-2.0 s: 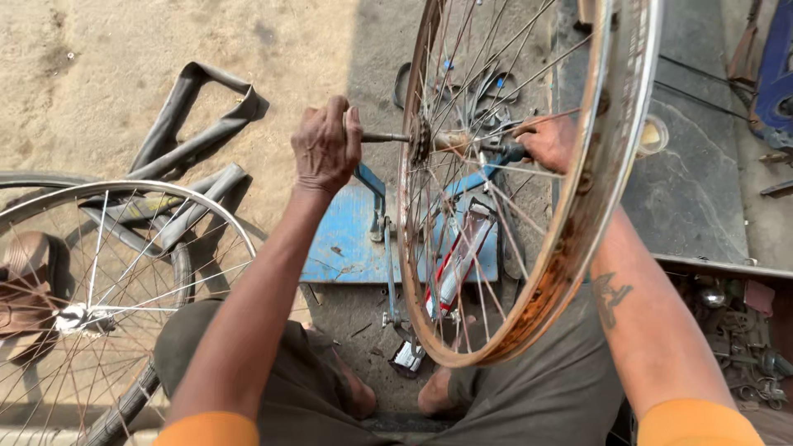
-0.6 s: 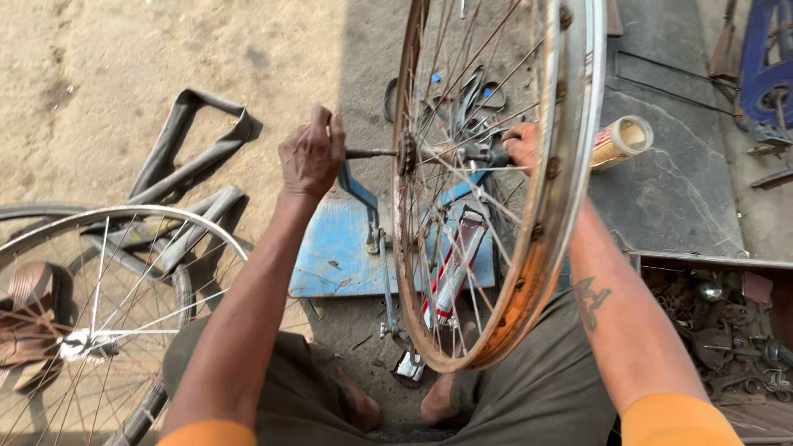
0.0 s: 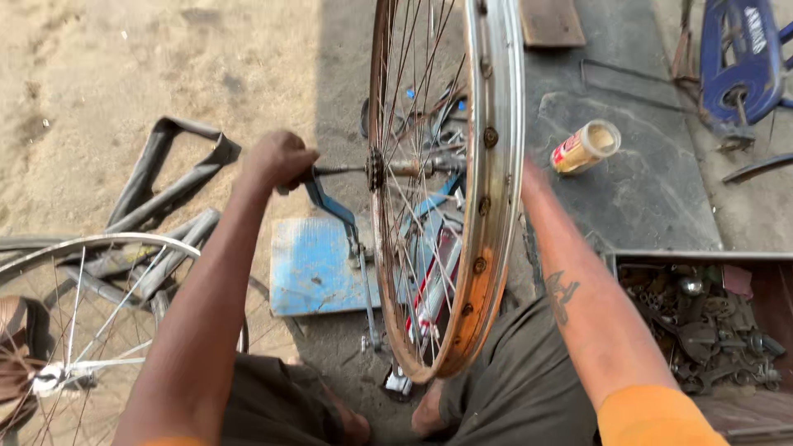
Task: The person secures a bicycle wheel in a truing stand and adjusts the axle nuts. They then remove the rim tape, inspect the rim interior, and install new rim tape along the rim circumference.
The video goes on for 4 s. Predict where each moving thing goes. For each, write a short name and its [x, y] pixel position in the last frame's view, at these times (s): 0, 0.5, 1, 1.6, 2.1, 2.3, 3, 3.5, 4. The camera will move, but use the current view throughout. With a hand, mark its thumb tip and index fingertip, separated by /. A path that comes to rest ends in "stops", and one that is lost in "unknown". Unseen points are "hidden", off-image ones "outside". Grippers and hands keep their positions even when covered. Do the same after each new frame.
rusty bicycle wheel: [446, 173] [456, 159] stops
left hand: [312, 145]/[301, 170] [318, 131]/[310, 148] [321, 130]/[311, 150] [315, 132]/[313, 156] [304, 115]/[300, 130] [303, 117]/[298, 130] [306, 116]/[304, 128] [305, 113]/[303, 134] [302, 132]/[303, 150]
right hand: [471, 153]/[469, 155] [477, 155]/[471, 156] [510, 127]/[492, 121] [476, 150]/[478, 152] [476, 160]/[472, 160] [474, 145]/[472, 147] [490, 133]/[492, 143] [471, 126]/[476, 140] [469, 144]/[476, 154]

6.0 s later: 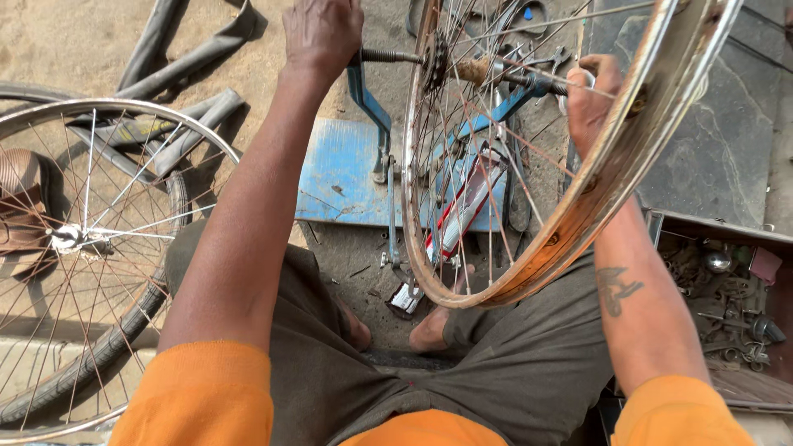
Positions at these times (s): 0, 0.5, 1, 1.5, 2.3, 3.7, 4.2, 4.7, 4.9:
rusty bicycle wheel: [545, 118] [566, 90] [551, 83] [540, 104] [538, 98] [482, 173] [472, 167] [481, 152] [484, 146]
left hand: outside/[353, 6] [424, 63]/[422, 67] [408, 59]/[410, 54] [409, 61]/[407, 61] [401, 59]/[395, 69] [385, 73]/[393, 69] unknown
right hand: [571, 64]/[568, 75] [512, 88]/[512, 71] [499, 81]/[505, 62] [493, 88]/[496, 79] [489, 90]/[497, 82] [570, 139]/[541, 120] [447, 302]/[446, 290] [466, 230]/[468, 222] [485, 125]/[487, 115]

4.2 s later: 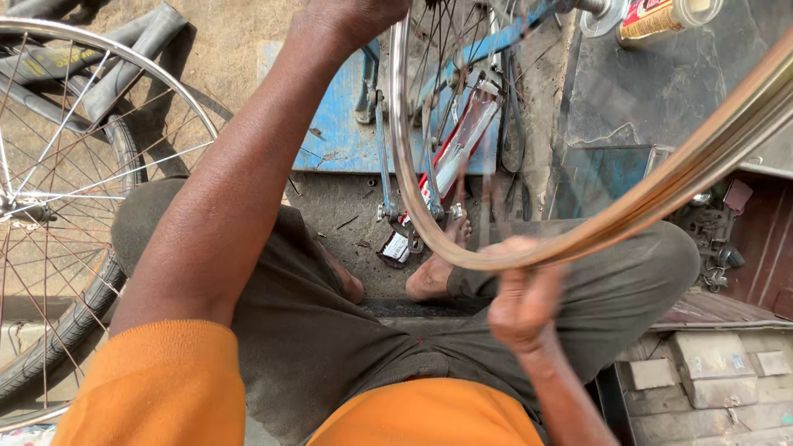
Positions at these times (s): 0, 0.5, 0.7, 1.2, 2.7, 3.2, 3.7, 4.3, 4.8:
rusty bicycle wheel: [558, 93] [568, 72] [571, 66] [586, 33] [570, 44] [562, 76] [556, 96] [536, 116] [526, 114]
right hand: [516, 263]/[510, 248] [514, 175]/[512, 165] [563, 36]/[560, 24] outside [603, 150]/[759, 49] [442, 282]/[440, 250] [452, 264]/[452, 246] [453, 256]/[455, 234] [457, 255]/[459, 230]

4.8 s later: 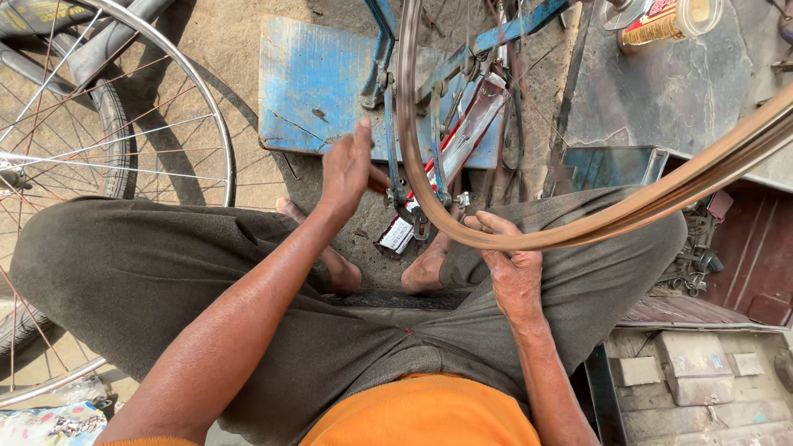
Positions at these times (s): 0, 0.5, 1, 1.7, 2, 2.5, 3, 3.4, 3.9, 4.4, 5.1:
rusty bicycle wheel: [564, 89] [564, 84] [537, 89] [528, 80] [543, 86] [551, 86] [547, 83] [541, 83] [535, 90] [530, 87] [530, 94]
left hand: [353, 113]/[368, 142] [353, 111]/[365, 135] [391, 146]/[386, 168] [387, 142]/[385, 164] [390, 144]/[388, 167] [389, 142]/[388, 166] [386, 145]/[386, 158] [386, 158]/[379, 156] [392, 170]/[374, 155] [377, 141]/[361, 145] [385, 147]/[388, 167]
right hand: [477, 242]/[480, 215] [480, 239]/[484, 209] [622, 250]/[613, 189] [724, 166]/[679, 117] [756, 153]/[691, 112] [428, 283]/[423, 270] [441, 245]/[445, 234] [451, 229]/[459, 204] [449, 228]/[456, 208] [526, 216]/[525, 192] [457, 246]/[451, 238]

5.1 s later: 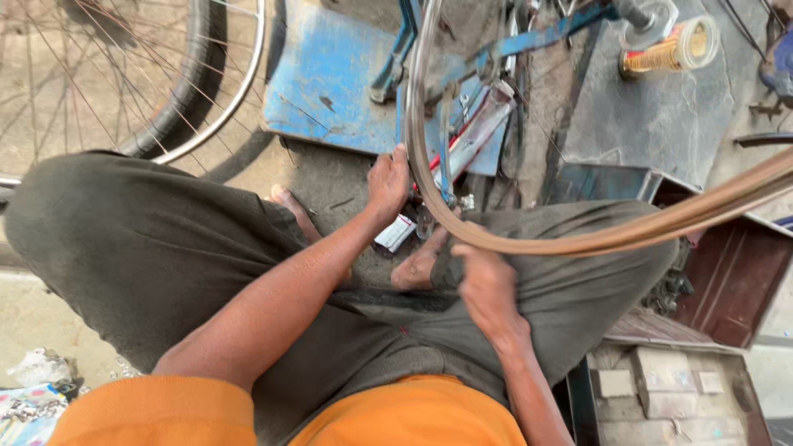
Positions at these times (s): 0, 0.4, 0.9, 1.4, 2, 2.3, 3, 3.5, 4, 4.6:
left hand: [399, 145]/[397, 167] [400, 143]/[400, 160] [400, 144]/[401, 159] [402, 144]/[405, 160] [408, 142]/[408, 160] [409, 144]/[406, 154] [406, 154]/[399, 147] [413, 155]/[404, 145] [418, 155]/[403, 143] [421, 156]/[405, 144]
right hand: [477, 259]/[470, 250] [444, 255]/[445, 239] [458, 247]/[462, 232] [463, 245]/[483, 206] [465, 245]/[487, 203] [510, 257]/[540, 210] [770, 218]/[746, 178] [613, 237]/[596, 213] [473, 246]/[479, 229] [480, 242]/[491, 217]

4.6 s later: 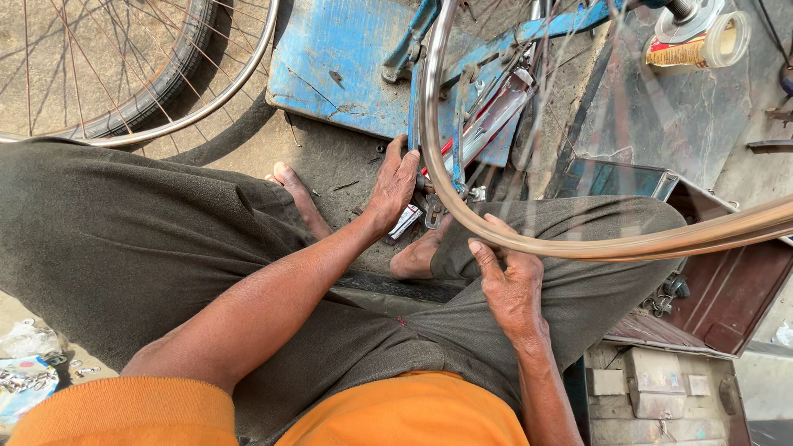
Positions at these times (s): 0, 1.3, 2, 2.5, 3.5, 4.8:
rusty bicycle wheel: [589, 109] [600, 106] [589, 117] [437, 94] [628, 138] [633, 141]
round metal spoke wrench: hidden hidden hidden hidden [702, 387] [530, 178]
left hand: [418, 150]/[402, 135] [434, 97]/[415, 81] [479, 137]/[478, 90] [450, 142]/[452, 109] [533, 152]/[512, 140] [541, 142]/[516, 132]
right hand: [474, 245]/[487, 220] [645, 255]/[632, 224] [601, 300]/[602, 271] [590, 380]/[592, 369] [675, 379]/[680, 376] [541, 182]/[541, 163]

